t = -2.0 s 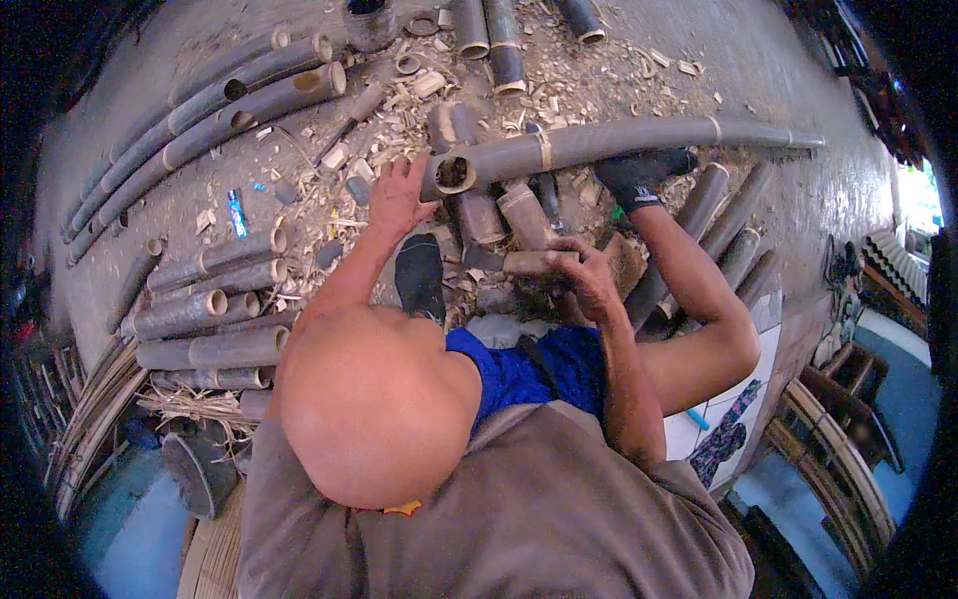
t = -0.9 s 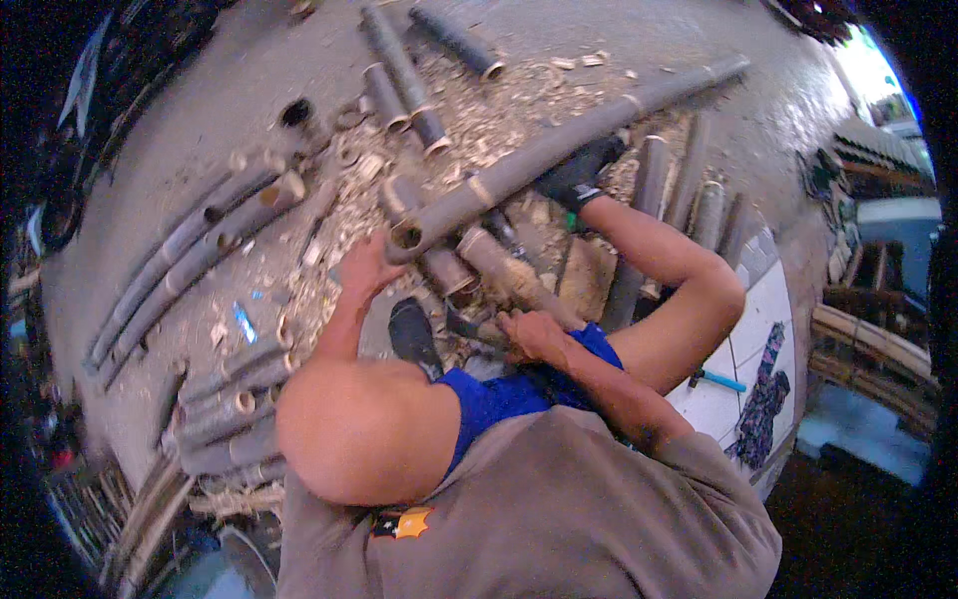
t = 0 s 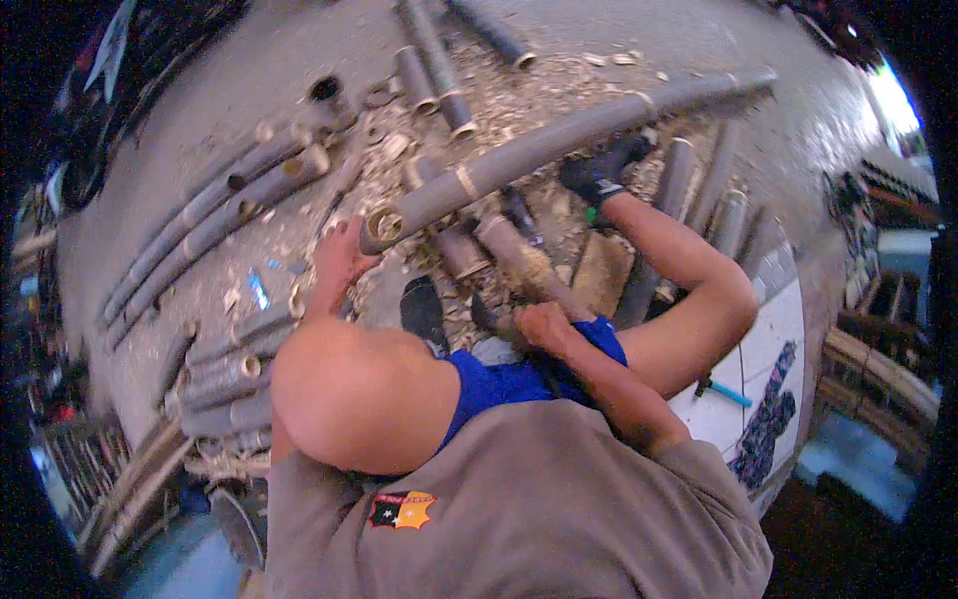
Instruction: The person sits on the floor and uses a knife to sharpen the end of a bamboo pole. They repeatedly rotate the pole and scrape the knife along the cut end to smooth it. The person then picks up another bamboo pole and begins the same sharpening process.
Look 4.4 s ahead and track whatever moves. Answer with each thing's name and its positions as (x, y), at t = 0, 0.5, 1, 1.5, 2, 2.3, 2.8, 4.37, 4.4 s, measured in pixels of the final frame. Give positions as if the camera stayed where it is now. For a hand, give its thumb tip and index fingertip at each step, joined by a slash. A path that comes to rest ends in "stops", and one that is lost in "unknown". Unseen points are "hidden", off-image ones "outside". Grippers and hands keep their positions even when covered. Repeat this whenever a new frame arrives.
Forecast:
long bamboo pole with a hole near one end: (584, 127) (563, 148) (521, 169) (509, 170) (453, 191) (456, 186) (463, 188) (383, 196) (380, 199)
left hand: (379, 260)/(362, 217) (348, 301)/(327, 260) (429, 254)/(411, 213) (409, 263)/(393, 217) (310, 318)/(291, 275) (286, 315)/(271, 274) (272, 317)/(261, 275) (344, 222)/(347, 227) (355, 219)/(364, 219)
right hand: (524, 328)/(524, 322) (524, 320)/(533, 311) (531, 282)/(535, 268) (554, 246)/(556, 221) (566, 167)/(543, 124) (541, 176)/(513, 138) (530, 189)/(503, 149) (490, 179)/(443, 139) (484, 184)/(436, 145)

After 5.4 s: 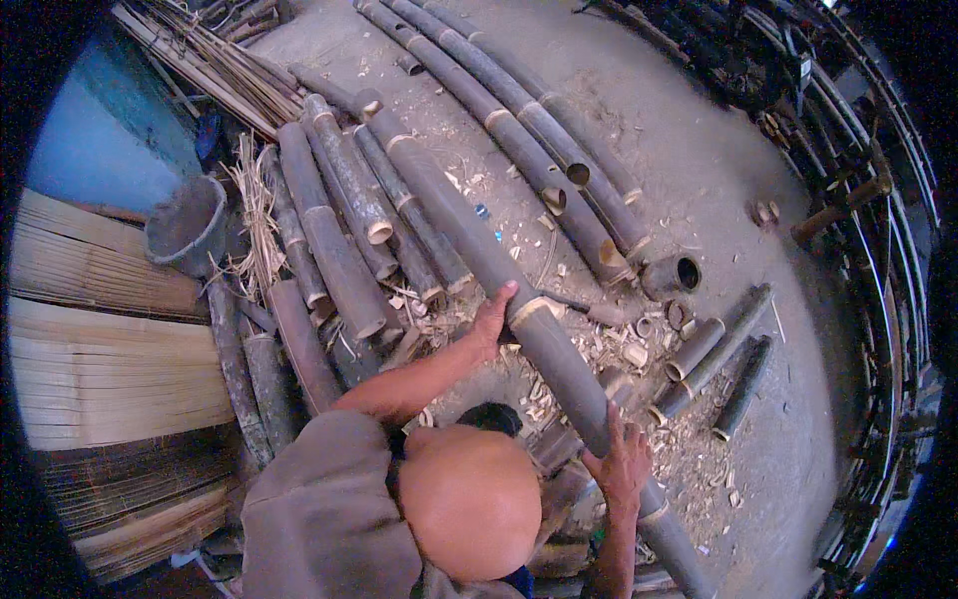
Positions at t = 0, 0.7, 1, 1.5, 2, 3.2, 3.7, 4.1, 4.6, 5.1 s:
long bamboo pole with a hole near one end: (527, 314) (557, 267) (548, 274) (549, 309) (574, 328) (572, 356) (578, 345) (567, 321) (582, 364) (581, 364)
left hand: (514, 285)/(524, 296) (498, 164)/(507, 179) (483, 151)/(489, 170) (551, 289)/(538, 290) (568, 312)/(573, 310) (559, 313)/(559, 317) (567, 302)/(564, 310) (553, 283)/(549, 294) (578, 331)/(565, 331) (547, 285)/(552, 295)
right hand: (595, 459)/(622, 406) (576, 353)/(599, 293) (561, 340)/(582, 277) (608, 483)/(639, 430) (622, 512)/(655, 476) (627, 544)/(662, 507) (630, 516)/(661, 476) (634, 492)/(659, 449) (645, 521)/(669, 480) (642, 513)/(670, 473)

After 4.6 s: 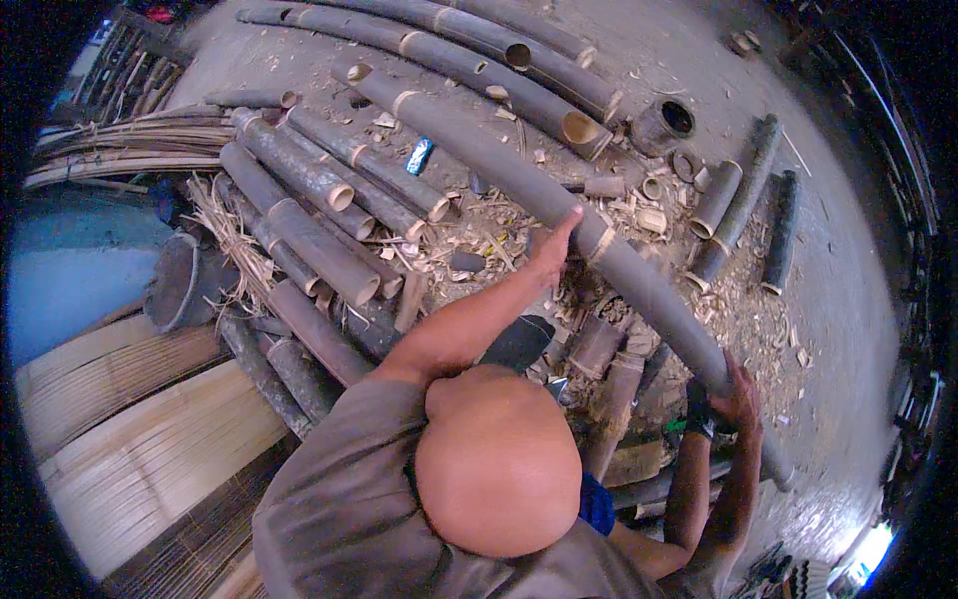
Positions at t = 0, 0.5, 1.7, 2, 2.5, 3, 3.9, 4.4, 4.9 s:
long bamboo pole with a hole near one end: (599, 247) (596, 247) (604, 257) (641, 288) (644, 287) (648, 292) stops
short thick brown bamboo section: (599, 338) (599, 338) (604, 311) (615, 303) stops
left hand: (579, 213)/(570, 217) (529, 177)/(543, 185) (535, 186)/(531, 188) (579, 233)/(575, 231) (517, 175)/(511, 175) (478, 149)/(478, 157) (468, 146)/(467, 155) stops
right hand: (714, 401)/(729, 350) (710, 393)/(728, 343) (561, 350)/(611, 325) (609, 333)/(643, 319) (674, 346)/(699, 308) (669, 347)/(703, 317) (688, 366)/(726, 344) stops

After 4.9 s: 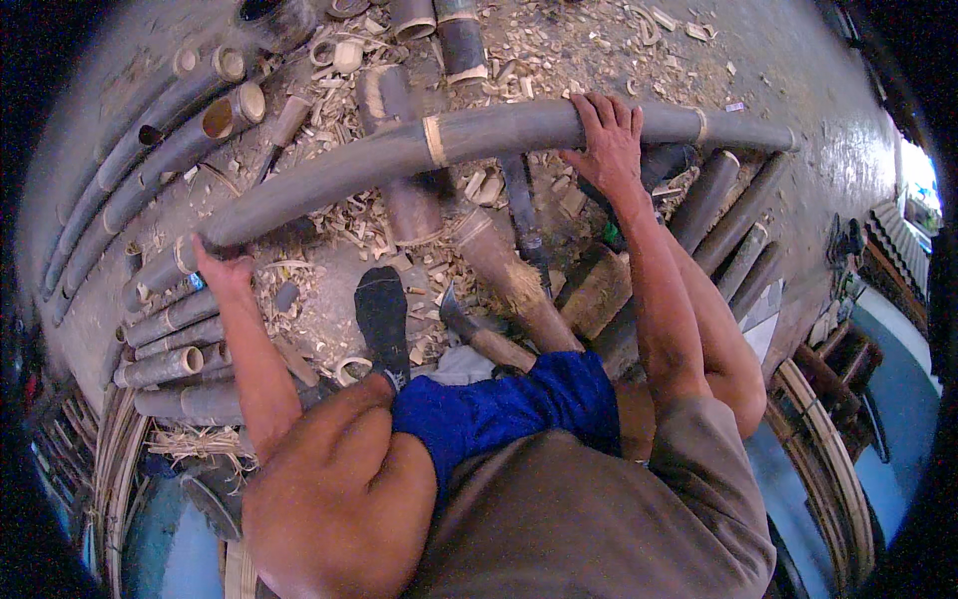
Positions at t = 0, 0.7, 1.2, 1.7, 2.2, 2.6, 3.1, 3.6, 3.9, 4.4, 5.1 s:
long bamboo pole with a hole near one end: (445, 138) (447, 138) (418, 143) (442, 124) (424, 128) (414, 139) (412, 114) (410, 138) (341, 191) (376, 156) (383, 152)
small dark bamboo offcut: (133, 256) (133, 256) (133, 256) (133, 256) (134, 254) (135, 253) (183, 257) (155, 298) (149, 267) stops
left hand: (194, 233)/(209, 225) (195, 231)/(211, 218) (204, 219)/(226, 208) (154, 292)/(160, 291) (153, 277)/(130, 275) (158, 287)/(139, 285) (195, 280)/(172, 267) (163, 292)/(144, 302) (167, 286)/(179, 289) (187, 229)/(198, 259) (173, 242)/(184, 278)
right hand: (565, 153)/(575, 96) (535, 141)/(568, 94) (545, 142)/(570, 89) (526, 141)/(496, 85) (496, 153)/(476, 92) (492, 162)/(471, 106) (512, 141)/(488, 81) (491, 167)/(468, 100) (485, 173)/(453, 106) (550, 149)/(525, 93) (510, 160)/(512, 104)

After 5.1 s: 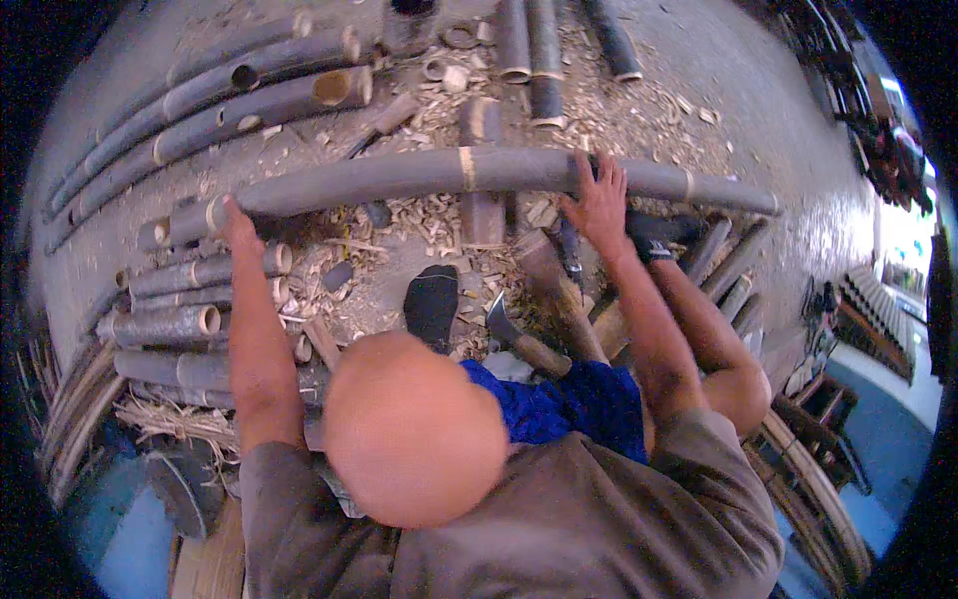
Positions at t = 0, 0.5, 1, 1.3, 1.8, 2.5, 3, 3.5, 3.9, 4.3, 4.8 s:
long bamboo pole with a hole near one end: (472, 168) (469, 164) (458, 179) (452, 186) (466, 176) (465, 171) (467, 174) (467, 175) (480, 170) stops
hand saw: (569, 244) (569, 244) (569, 244) (569, 244) (569, 244) (569, 244) (569, 244) (569, 244) (593, 247) (578, 261) (557, 207)
worn wooden mallet: (555, 292) (545, 268) (540, 295) (552, 286) stops
left hand: (225, 195)/(217, 241) (222, 191)/(220, 222) (215, 202)/(211, 226) (222, 205)/(202, 224) (335, 192)/(310, 168) (345, 186)/(314, 165) (334, 197)/(308, 173) (323, 193)/(305, 171) (450, 170)/(435, 132) (473, 196)/(463, 144) (472, 196)/(465, 143)
right hand: (568, 198)/(582, 153) (525, 276)/(551, 234) (525, 293)/(538, 259) (524, 261)/(539, 250) (561, 216)/(574, 210) (513, 152)/(522, 132) (578, 169)/(589, 152) (570, 263)/(591, 240) (593, 295)/(611, 270) (595, 344)/(600, 317) (554, 290)/(568, 241)

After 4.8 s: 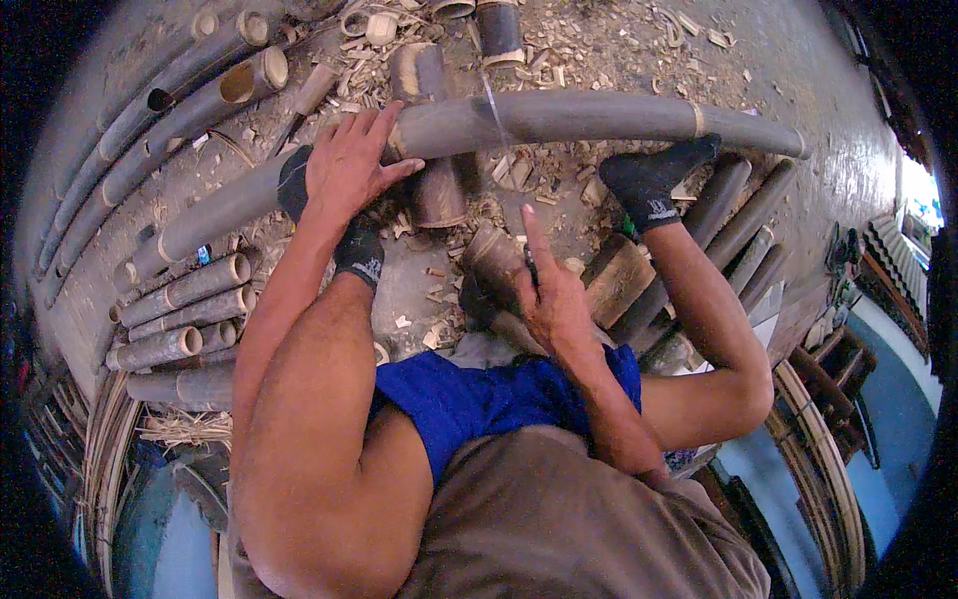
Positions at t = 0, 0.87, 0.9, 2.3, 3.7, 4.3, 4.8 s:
hand saw: (509, 172) (510, 168) (510, 166) (469, 170) (449, 173) (456, 172) (449, 159)
left hand: (414, 163)/(396, 103) (415, 166)/(394, 104) (414, 165)/(394, 103) (434, 151)/(393, 107) (430, 151)/(394, 104) (427, 156)/(394, 103) (419, 162)/(395, 102)
right hand: (521, 269)/(534, 208) (522, 267)/(536, 208) (522, 265)/(535, 206) (478, 267)/(493, 208) (461, 271)/(473, 206) (463, 262)/(479, 207) (458, 259)/(470, 201)

